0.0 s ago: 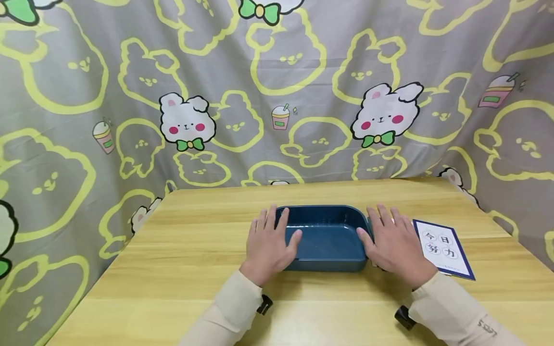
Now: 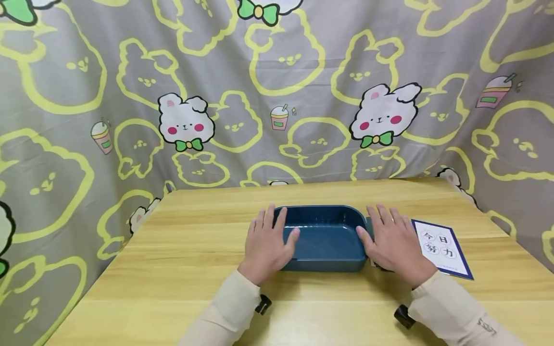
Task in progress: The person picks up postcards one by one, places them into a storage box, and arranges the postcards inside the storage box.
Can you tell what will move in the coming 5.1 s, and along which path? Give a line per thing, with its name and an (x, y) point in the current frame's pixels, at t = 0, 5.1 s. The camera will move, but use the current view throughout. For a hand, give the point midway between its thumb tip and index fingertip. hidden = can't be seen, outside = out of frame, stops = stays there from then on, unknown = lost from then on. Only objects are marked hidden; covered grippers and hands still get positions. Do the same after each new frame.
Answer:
white postcard with blue border: (441, 248) (401, 198)
left hand: (291, 220) (269, 225)
right hand: (365, 217) (423, 196)

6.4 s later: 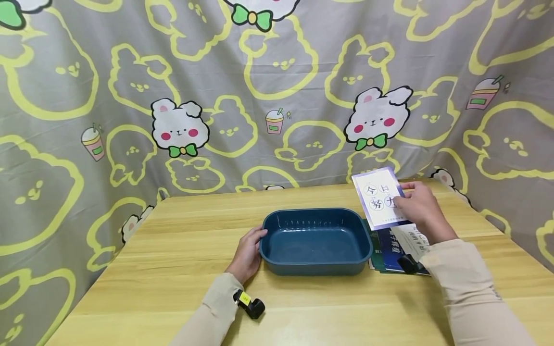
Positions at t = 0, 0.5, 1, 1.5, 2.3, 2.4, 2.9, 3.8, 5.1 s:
white postcard with blue border: (381, 198) (373, 201) (366, 203) (359, 207) (346, 213) (344, 214) (336, 219) (326, 232) (322, 241)
right hand: (402, 193) (393, 195) (383, 197) (374, 200) (361, 204) (360, 205) (351, 207) (336, 219) (324, 230)

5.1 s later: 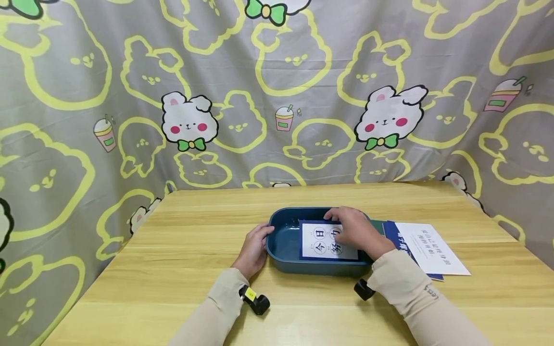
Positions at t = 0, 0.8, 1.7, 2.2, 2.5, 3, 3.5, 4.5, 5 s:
white postcard with black text: (431, 248) (431, 248) (431, 248) (431, 248) (431, 248) (431, 248) (435, 248) (439, 240) (432, 230)
right hand: (332, 230) (338, 222) (381, 200) (397, 207) (407, 217) (421, 232) (420, 240) (433, 233) unknown

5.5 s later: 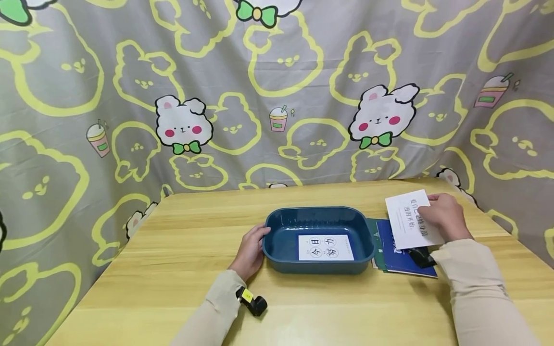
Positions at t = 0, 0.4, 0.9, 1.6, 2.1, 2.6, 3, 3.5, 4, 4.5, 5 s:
white postcard with black text: (413, 219) (409, 214) (405, 210) (401, 204) (397, 202) (398, 200) (393, 197) (391, 195) (385, 193) (379, 193) (369, 191)

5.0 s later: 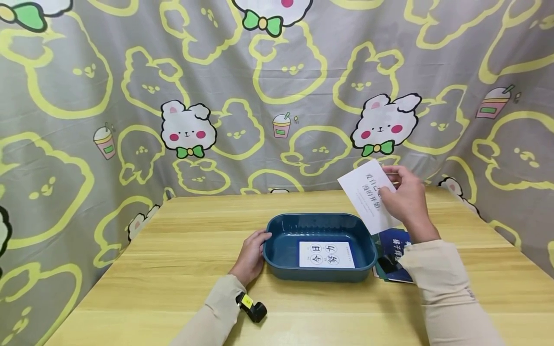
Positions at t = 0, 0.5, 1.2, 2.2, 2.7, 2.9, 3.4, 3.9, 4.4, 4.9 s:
white postcard with black text: (370, 197) (364, 199) (350, 205) (341, 215) (338, 222) (335, 226) (334, 234) (334, 242) (333, 247) (332, 246)
right hand: (388, 177) (380, 179) (363, 185) (350, 199) (343, 206) (340, 210) (334, 218) (331, 226) (328, 232) (327, 233)

